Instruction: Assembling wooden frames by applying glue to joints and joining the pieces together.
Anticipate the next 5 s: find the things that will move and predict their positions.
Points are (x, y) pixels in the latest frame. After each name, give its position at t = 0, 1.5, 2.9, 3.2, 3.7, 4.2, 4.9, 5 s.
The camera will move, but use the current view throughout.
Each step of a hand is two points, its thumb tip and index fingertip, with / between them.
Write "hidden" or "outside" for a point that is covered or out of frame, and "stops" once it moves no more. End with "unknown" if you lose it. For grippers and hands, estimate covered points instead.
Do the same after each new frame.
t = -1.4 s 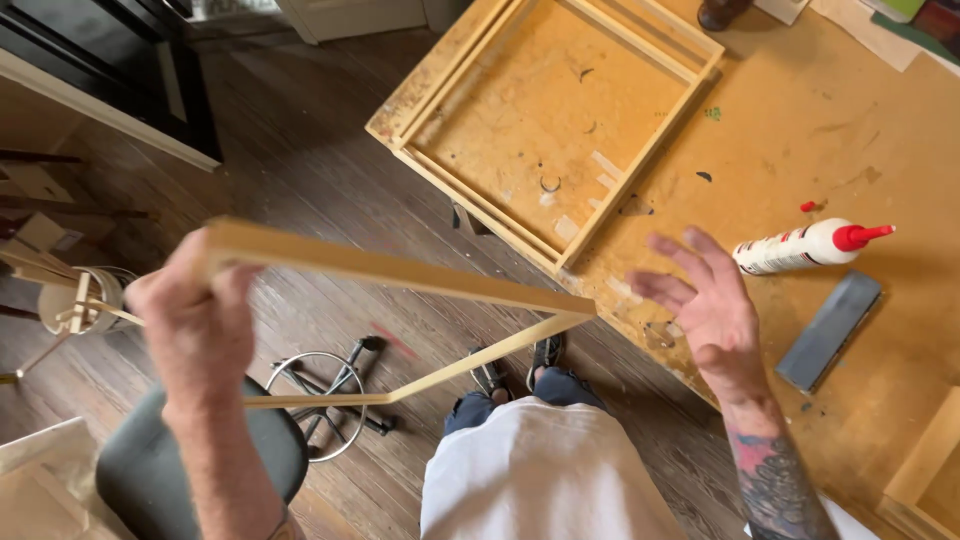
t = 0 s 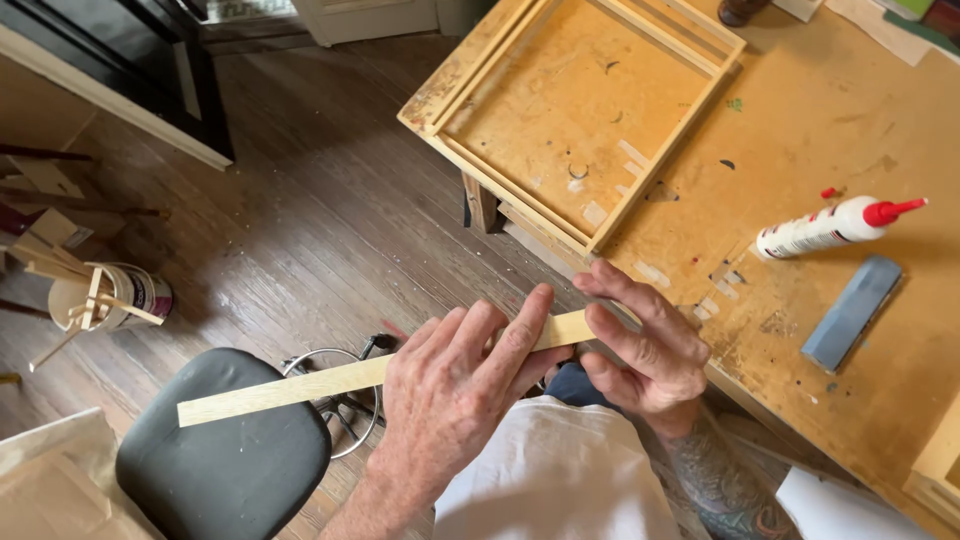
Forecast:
large rectangular wooden frame: (382, 372) (411, 331) (436, 337) (435, 336) (438, 331) (440, 330) stops
white glue bottle with red nozzle: (833, 226) hidden (863, 191) (864, 191) (864, 190) (860, 190) (865, 145) (889, 97)
left hand: (566, 346)/(541, 291) (540, 303)/(524, 272) (626, 306)/(582, 266) (626, 303)/(581, 264) (627, 299)/(584, 262) (625, 298)/(585, 260) (627, 302)/(590, 258) (619, 304)/(587, 261)

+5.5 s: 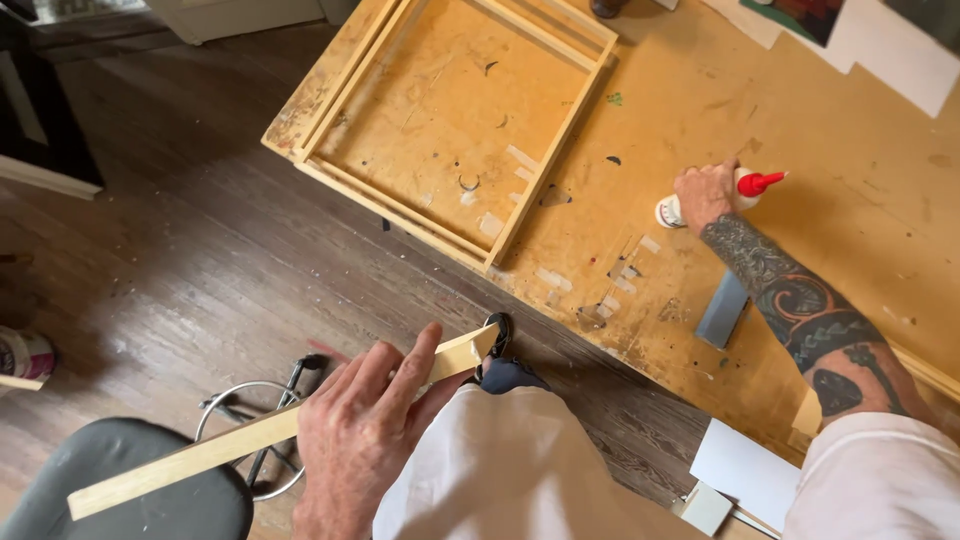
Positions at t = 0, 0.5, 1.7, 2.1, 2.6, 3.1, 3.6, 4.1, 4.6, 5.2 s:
large rectangular wooden frame: (293, 423) (287, 397) (239, 454) (234, 461) (226, 463) (190, 464) (194, 470) (217, 424) (191, 465) (215, 454)
white glue bottle with red nozzle: (715, 197) (696, 205) stops
left hand: (460, 368)/(432, 330) (454, 380)/(424, 340) (413, 455)/(385, 385) (414, 458)/(385, 390) (404, 460)/(377, 390) (368, 440)/(335, 377) (327, 417)/(292, 357) outside outside (224, 513)/(126, 475)
right hand: (694, 194)/(692, 187) (560, 265)/(531, 215) (500, 530)/(454, 403) (512, 526)/(458, 398) outside/(427, 419) (493, 506)/(468, 384) (392, 528)/(382, 463) (579, 357)/(614, 213) (488, 386)/(554, 267) (415, 460)/(460, 375)

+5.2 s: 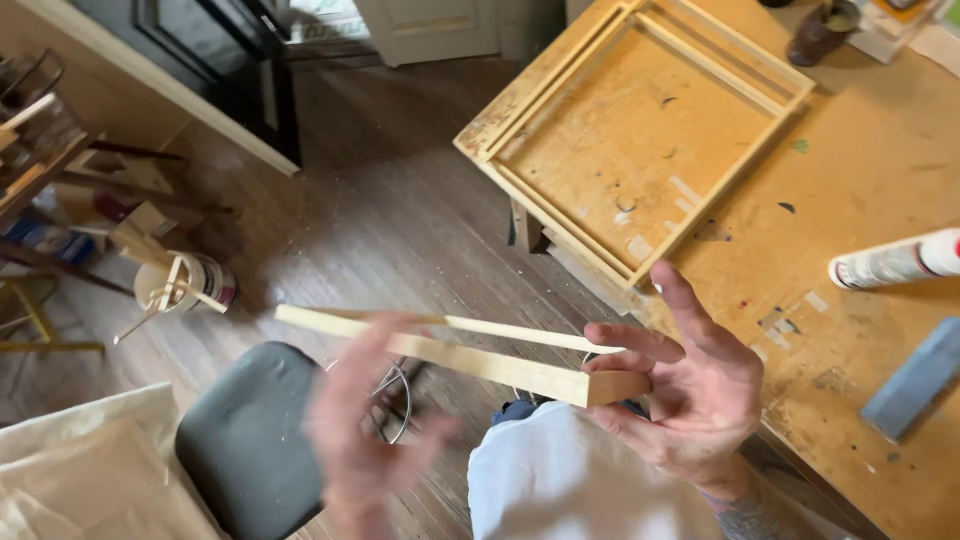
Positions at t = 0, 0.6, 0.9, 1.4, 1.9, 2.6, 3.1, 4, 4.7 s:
large rectangular wooden frame: (450, 348) (407, 398) (406, 402) (408, 401) (412, 404) (432, 399) (432, 390) stops
left hand: (426, 406)/(370, 353) (590, 404)/(570, 335) (598, 406)/(576, 339) (605, 402)/(584, 337) (613, 415)/(589, 346) (622, 441)/(610, 370) (617, 430)/(605, 360) (614, 437)/(605, 364) (608, 430)/(598, 356)
right hand: (590, 411)/(683, 326) (630, 463)/(705, 441) (644, 496)/(730, 447) (811, 494)/(756, 315) outside/(691, 415) (759, 504)/(666, 377) (783, 527)/(708, 396) (755, 512)/(679, 390) outside/(680, 428)

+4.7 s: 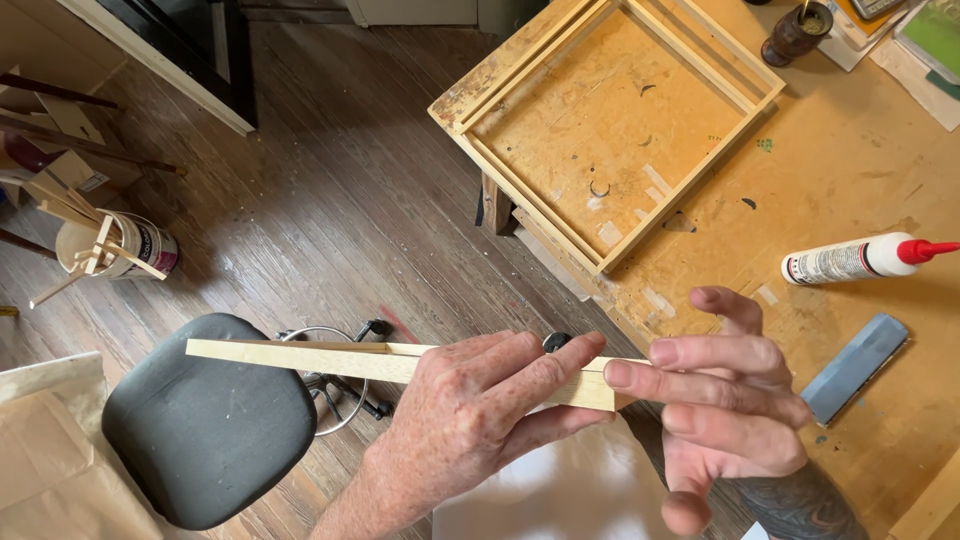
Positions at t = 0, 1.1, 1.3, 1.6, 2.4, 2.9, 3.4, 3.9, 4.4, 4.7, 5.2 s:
large rectangular wooden frame: (405, 366) (415, 359) (433, 366) (435, 368) (398, 361) (418, 364) (401, 367) (428, 351) (473, 167) (560, 128) (560, 136)
left hand: (596, 412)/(590, 336) (568, 377)/(579, 320) (566, 350)/(563, 277) (568, 343)/(562, 271) (583, 349)/(579, 281) (573, 353)/(569, 279) (587, 364)/(583, 293) (512, 326)/(500, 244) (290, 194)/(149, 182) (367, 118)/(370, 107) (445, 63)/(442, 52)
right hand: (682, 527)/(674, 412) (775, 472)/(726, 355) (672, 421)/(708, 335) (656, 414)/(700, 324) (649, 428)/(702, 332) (681, 481)/(699, 349) (675, 487)/(672, 362) (631, 367)/(630, 264) (760, 244)/(780, 185) (755, 207)/(779, 177) (689, 214)/(723, 204)

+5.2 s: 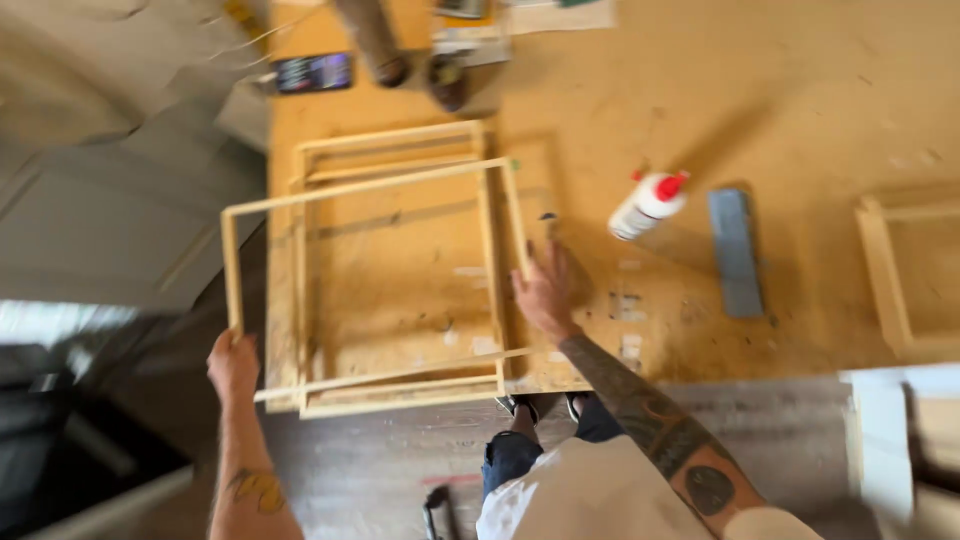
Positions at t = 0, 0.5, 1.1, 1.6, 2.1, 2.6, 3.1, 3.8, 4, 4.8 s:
large rectangular wooden frame: (381, 282) (366, 272) (396, 248) stops
smaller rectangular wooden frame: (922, 270) (922, 270) outside outside (668, 369) outside outside outside outside outside
left hand: (246, 336)/(236, 328) (320, 301)/(303, 308) (939, 349)/(947, 322) (948, 352)/(938, 353) (698, 527)/(694, 512) outside outside outside outside outside
right hand: (512, 267)/(525, 239) (593, 333)/(598, 304) outside outside outside (743, 523)/(749, 396) outside/(643, 443) (672, 503)/(665, 434) (676, 498)/(671, 431) (740, 484)/(698, 396)

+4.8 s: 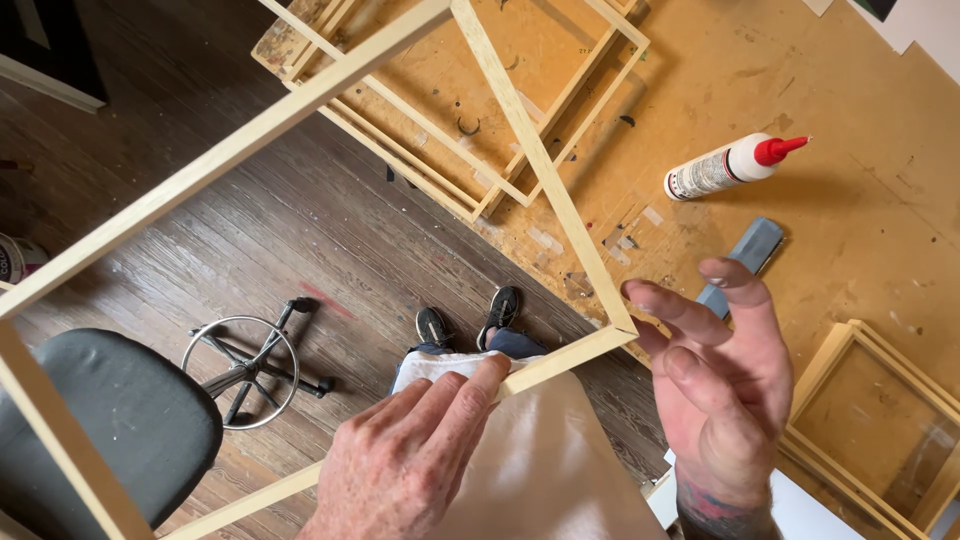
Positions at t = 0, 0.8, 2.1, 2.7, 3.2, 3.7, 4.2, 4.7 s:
white glue bottle with red nozzle: (727, 168) (727, 168) (727, 168) (727, 168) (727, 168) (727, 168) (727, 168) (858, 196)
smaller rectangular wooden frame: (307, 285) (298, 295) (288, 292) (288, 279) (304, 260) (335, 265) (400, 293) (503, 335)
left hand: (471, 398)/(496, 356) (461, 399)/(503, 356) (457, 402)/(500, 358) (456, 383)/(494, 341) (479, 365)/(511, 324) (491, 321)/(493, 293) (507, 339)/(518, 319) (594, 348)/(592, 338)
right hand: (680, 355)/(708, 268) (651, 383)/(683, 332) (640, 390)/(613, 317) (638, 361)/(616, 288) (652, 363)/(631, 310) (665, 254)/(664, 261) (732, 210)/(655, 163) (858, 192)/(821, 173)

